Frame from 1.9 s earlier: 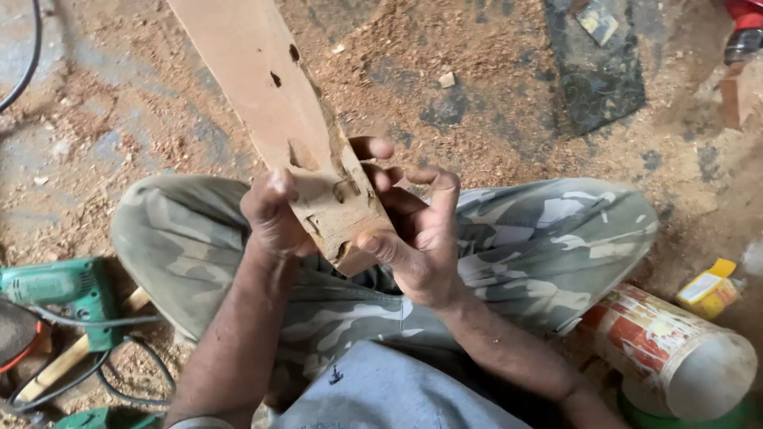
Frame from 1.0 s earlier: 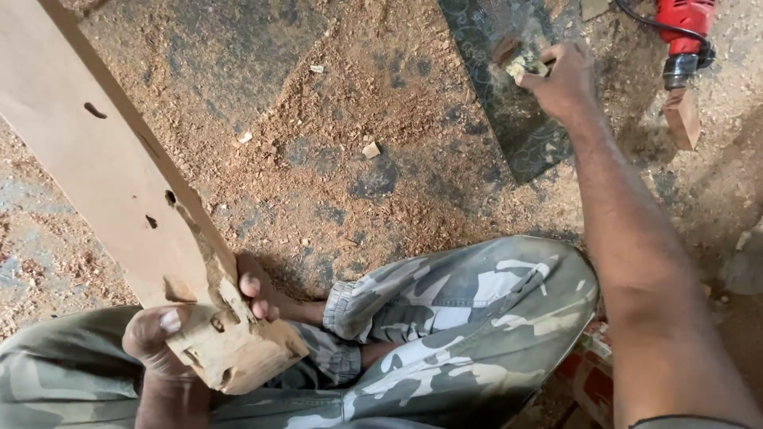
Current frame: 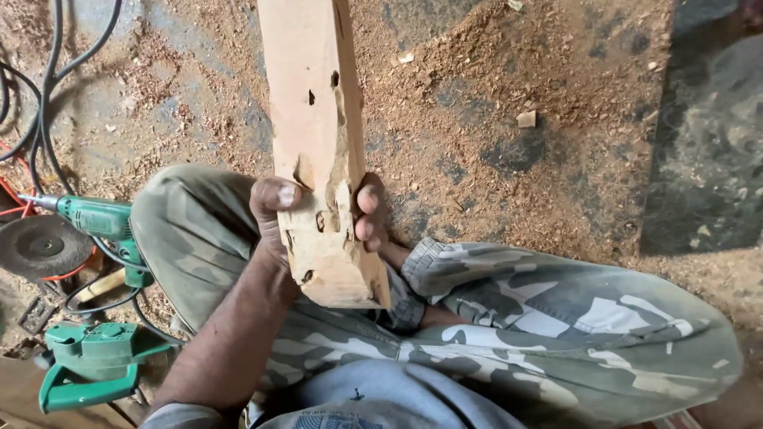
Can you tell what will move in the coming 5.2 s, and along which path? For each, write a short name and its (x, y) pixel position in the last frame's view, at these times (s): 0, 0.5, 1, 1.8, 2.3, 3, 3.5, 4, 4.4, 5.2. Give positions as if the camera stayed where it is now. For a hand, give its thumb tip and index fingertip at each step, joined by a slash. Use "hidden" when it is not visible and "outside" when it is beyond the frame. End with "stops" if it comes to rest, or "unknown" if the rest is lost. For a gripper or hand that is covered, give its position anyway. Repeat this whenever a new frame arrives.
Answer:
long pale wooden piece with holes: (310, 113) (271, 150) (232, 221) (259, 322) (259, 352) (263, 339) (269, 350) (257, 347) (260, 341) (289, 297)
small stained metal putty scraper: (729, 57) (721, 48) (712, 106) outside outside outside outside outside outside outside
left hand: (286, 193)/(365, 174) (247, 213)/(330, 176) (206, 274)/(288, 230) (235, 406)/(324, 289) outside/(316, 328) (239, 426)/(322, 309) outside/(327, 330) outside/(319, 322) (243, 422)/(319, 318) (308, 372)/(339, 334)
right hand: (727, 44)/(733, 49) (717, 63)/(735, 59) (713, 77)/(714, 70) outside outside outside outside outside outside outside

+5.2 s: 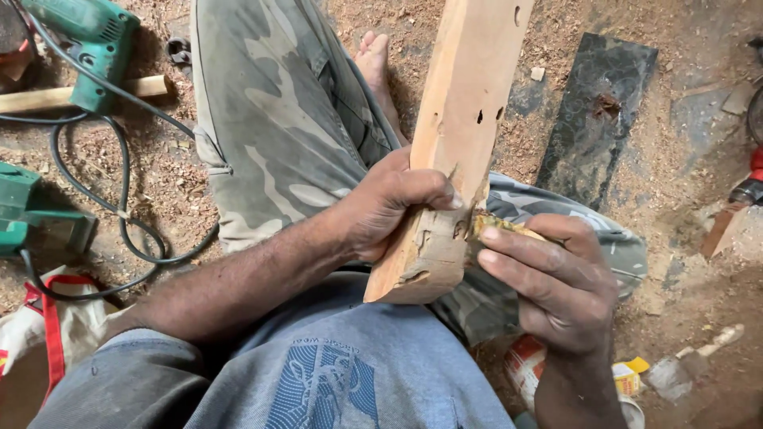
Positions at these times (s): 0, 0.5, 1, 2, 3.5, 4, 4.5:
long pale wooden piece with holes: (463, 119) (454, 113) (461, 121) (491, 34) outside outside outside
small stained metal putty scraper: (496, 229) (520, 238) (494, 246) (610, 216) (571, 117) (535, 53) (545, 39)
left hand: (451, 195)/(473, 179) (436, 189)/(465, 174) (437, 196)/(469, 181) (508, 158)/(534, 63) (475, 25)/outside (485, 24)/outside (485, 23)/outside
right hand: (504, 275)/(493, 248) (525, 289)/(507, 257) (510, 294)/(482, 262) (616, 231)/(626, 196) (565, 112)/(576, 100) (525, 76)/(530, 55) (538, 63)/(534, 42)

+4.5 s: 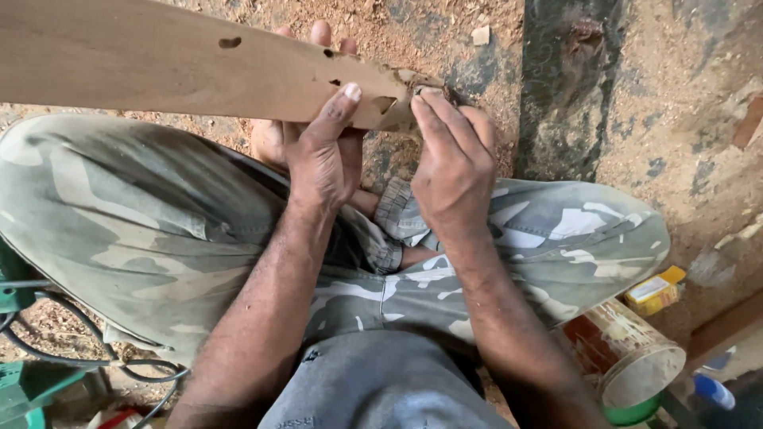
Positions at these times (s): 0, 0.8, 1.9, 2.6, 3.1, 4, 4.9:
long pale wooden piece with holes: (256, 77) (252, 97) (286, 110) (341, 186) (339, 188) (369, 220) (383, 224)
small stained metal putty scraper: (432, 93) hidden (581, 259) (556, 336) (502, 340) (622, 270) (614, 258)
left hand: (351, 104)/(281, 42) (350, 113)/(282, 51) (324, 139)/(330, 74) (350, 215)/(377, 183) (355, 216)/(362, 175) (379, 259)/(386, 200) (373, 255)/(412, 202)
right hand: (436, 126)/(420, 104) (431, 141)/(417, 117) (577, 269)/(593, 238) (570, 345)/(576, 312) (482, 346)/(482, 319) (595, 272)/(603, 277) (706, 272)/(664, 238)

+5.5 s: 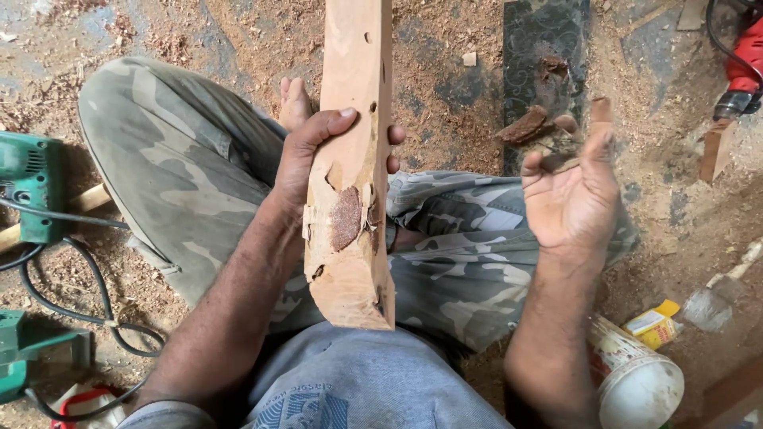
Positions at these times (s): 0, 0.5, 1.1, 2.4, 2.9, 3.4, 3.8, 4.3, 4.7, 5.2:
long pale wooden piece with holes: (358, 98) (345, 89) (344, 109) (355, 152) (353, 147) (351, 153) (343, 152) (342, 155) (339, 151) (358, 154)
small stained metal putty scraper: (553, 143) (540, 147) (468, 211) (383, 278) (381, 274) (373, 287) (387, 283) (375, 291) (438, 295) (374, 268)
left hand: (349, 115)/(382, 103) (341, 102)/(373, 94) (328, 121)/(371, 107) (343, 173)/(388, 174) (342, 173)/(385, 172) (339, 173)/(384, 172) (331, 174)/(375, 170) (338, 177)/(362, 162) (331, 172)/(377, 166) (342, 173)/(393, 168)
right hand: (612, 134)/(600, 103) (556, 111)/(571, 94) (479, 207)/(457, 162) (407, 313)/(374, 304) (395, 305)/(372, 296) (378, 308)/(363, 305) (398, 313)/(388, 302) (397, 321)/(383, 305) (436, 306)/(427, 284) (371, 305)/(349, 303)

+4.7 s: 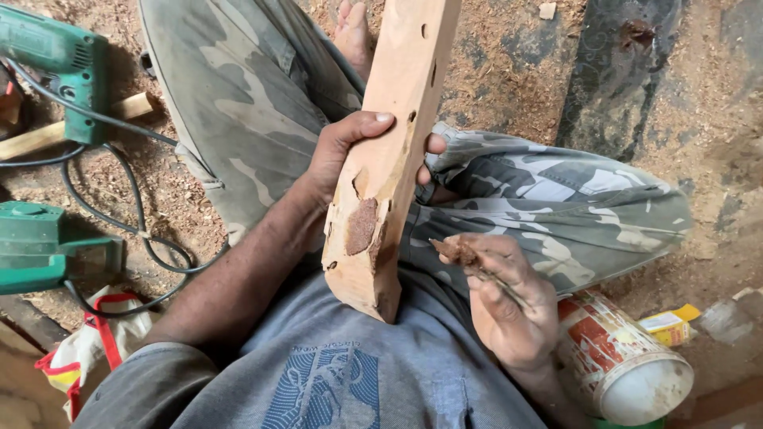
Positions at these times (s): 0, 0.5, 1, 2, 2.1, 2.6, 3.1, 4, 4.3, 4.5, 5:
long pale wooden piece with holes: (399, 98) (422, 104) (418, 103) (416, 35) (426, 37) (407, 65) (424, 124) (417, 119) stops
small stained metal putty scraper: (486, 274) (419, 234) (425, 234) (516, 248) (496, 237) (574, 245) (544, 238) (537, 226) (525, 203) (506, 209) (516, 201)
left hand: (388, 120)/(435, 122) (401, 123)/(455, 127) (400, 121)/(452, 128) (406, 50)/(450, 49) (417, 52)/(463, 49) (446, 127)/(457, 79) (466, 168)/(454, 116) (461, 163)/(449, 113) (459, 163)/(444, 112) stops
right hand: (480, 285)/(477, 260) (408, 271)/(390, 266) (442, 273)/(405, 262) (530, 261)/(525, 241) (529, 237)/(517, 213) (575, 247)/(587, 220) (535, 252)/(551, 232) (520, 249)/(534, 226) (501, 224)/(521, 198) (487, 234)/(502, 208) (488, 230)/(504, 195)

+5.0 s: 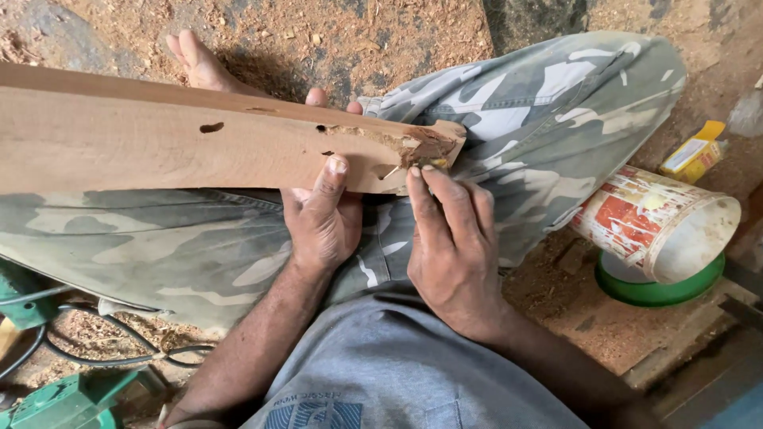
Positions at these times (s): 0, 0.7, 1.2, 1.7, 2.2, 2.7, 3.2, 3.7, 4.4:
long pale wooden piece with holes: (268, 145) (264, 144) (268, 143) (270, 144) (207, 146) (237, 188) (244, 179) (227, 178) (281, 161)
small stained metal putty scraper: (432, 163) (439, 178) (427, 179) (435, 179) (604, 283) (368, 282) (375, 329) (455, 312) (348, 282)
left hand: (341, 163)/(303, 102) (335, 160)/(299, 101) (339, 162)/(302, 103) (336, 162)/(299, 103) (209, 188)/(228, 98) (243, 231)/(256, 148) (258, 211)/(253, 145) (194, 216)/(258, 120) (272, 204)/(319, 129)
right hand: (423, 209)/(414, 168) (440, 211)/(435, 182) (428, 222)/(412, 182) (435, 218)/(423, 185) (601, 284)/(603, 256) (388, 291)/(371, 287) (405, 344)/(393, 336) (465, 326)/(447, 314) (381, 287)/(344, 316)

